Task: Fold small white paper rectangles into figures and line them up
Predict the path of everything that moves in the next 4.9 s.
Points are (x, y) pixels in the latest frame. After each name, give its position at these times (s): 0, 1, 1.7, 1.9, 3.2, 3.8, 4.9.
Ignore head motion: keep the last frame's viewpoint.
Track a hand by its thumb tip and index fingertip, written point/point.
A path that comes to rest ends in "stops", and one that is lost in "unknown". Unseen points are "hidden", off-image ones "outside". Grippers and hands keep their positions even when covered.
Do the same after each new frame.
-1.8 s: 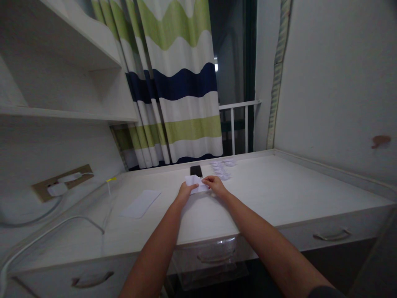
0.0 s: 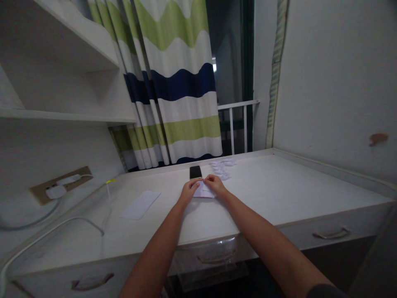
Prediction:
folded white paper: (203, 190) (203, 195) (204, 196) (204, 196) (205, 195) (204, 191) (196, 184)
left hand: (200, 183)/(203, 180) (205, 190)/(201, 196) (205, 191)/(202, 197) (205, 191)/(202, 196) (204, 188)/(204, 195) (202, 183)/(202, 192) (198, 183)/(197, 183)

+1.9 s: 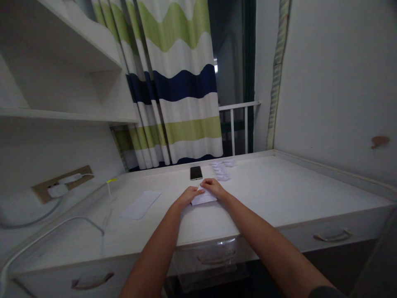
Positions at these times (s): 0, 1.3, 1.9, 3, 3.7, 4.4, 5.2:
folded white paper: (204, 197) (205, 195) (205, 191) (197, 185) (197, 185) (201, 188) (199, 184)
left hand: (205, 191)/(202, 197) (204, 188)/(204, 195) (202, 184)/(202, 192) (198, 183)/(198, 183) stops
right hand: (200, 185)/(201, 188) (201, 186)/(201, 188) (203, 180)/(205, 185) (201, 183)/(200, 180) (201, 184)/(200, 182) (203, 179)/(206, 185) (201, 183)/(202, 185)

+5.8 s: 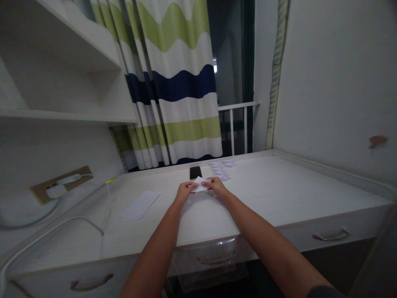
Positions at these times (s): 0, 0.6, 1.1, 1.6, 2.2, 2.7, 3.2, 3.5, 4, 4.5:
left hand: (199, 185)/(199, 185) (198, 183)/(198, 179) (200, 185)/(194, 180) (198, 184)/(191, 178) (198, 183)/(194, 181) (197, 183)/(193, 181) (199, 184)/(197, 182) (197, 182)/(198, 181) (195, 180)/(195, 176) (198, 182)/(197, 177)

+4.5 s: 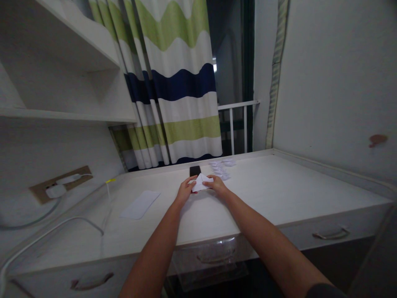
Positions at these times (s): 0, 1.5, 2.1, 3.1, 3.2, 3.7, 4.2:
left hand: (198, 181)/(197, 176) (196, 184)/(196, 178) (196, 184)/(196, 181) (196, 182)/(195, 182) stops

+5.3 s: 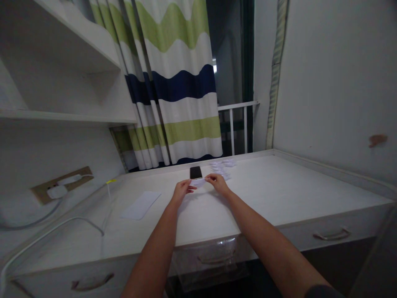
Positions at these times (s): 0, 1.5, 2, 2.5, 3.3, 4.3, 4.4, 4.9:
left hand: (192, 180)/(195, 181) (199, 185)/(199, 185) (198, 184)/(198, 184) (197, 183)/(196, 183) (202, 189)/(200, 182) (204, 192)/(201, 180) (204, 192)/(202, 180) (199, 187)/(201, 181)
right hand: (205, 179)/(204, 180) (201, 185)/(201, 184) (202, 182)/(202, 182) (204, 180)/(203, 181) (202, 183)/(201, 175) (205, 187)/(202, 184) stops

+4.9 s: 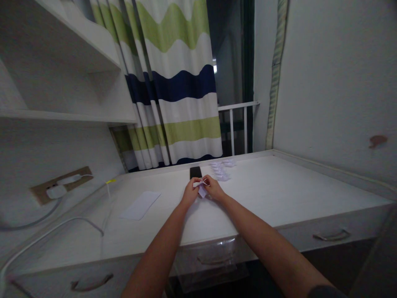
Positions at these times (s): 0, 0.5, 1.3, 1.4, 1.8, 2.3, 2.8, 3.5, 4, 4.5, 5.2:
right hand: (204, 186)/(202, 182) (206, 184)/(202, 180) (204, 182)/(200, 176) (205, 178)/(202, 177) (204, 179)/(204, 181) (204, 180)/(205, 182) (202, 180)/(204, 183) (200, 184)/(204, 183) (201, 187)/(203, 180) (201, 186)/(202, 180) (204, 185)/(206, 180)

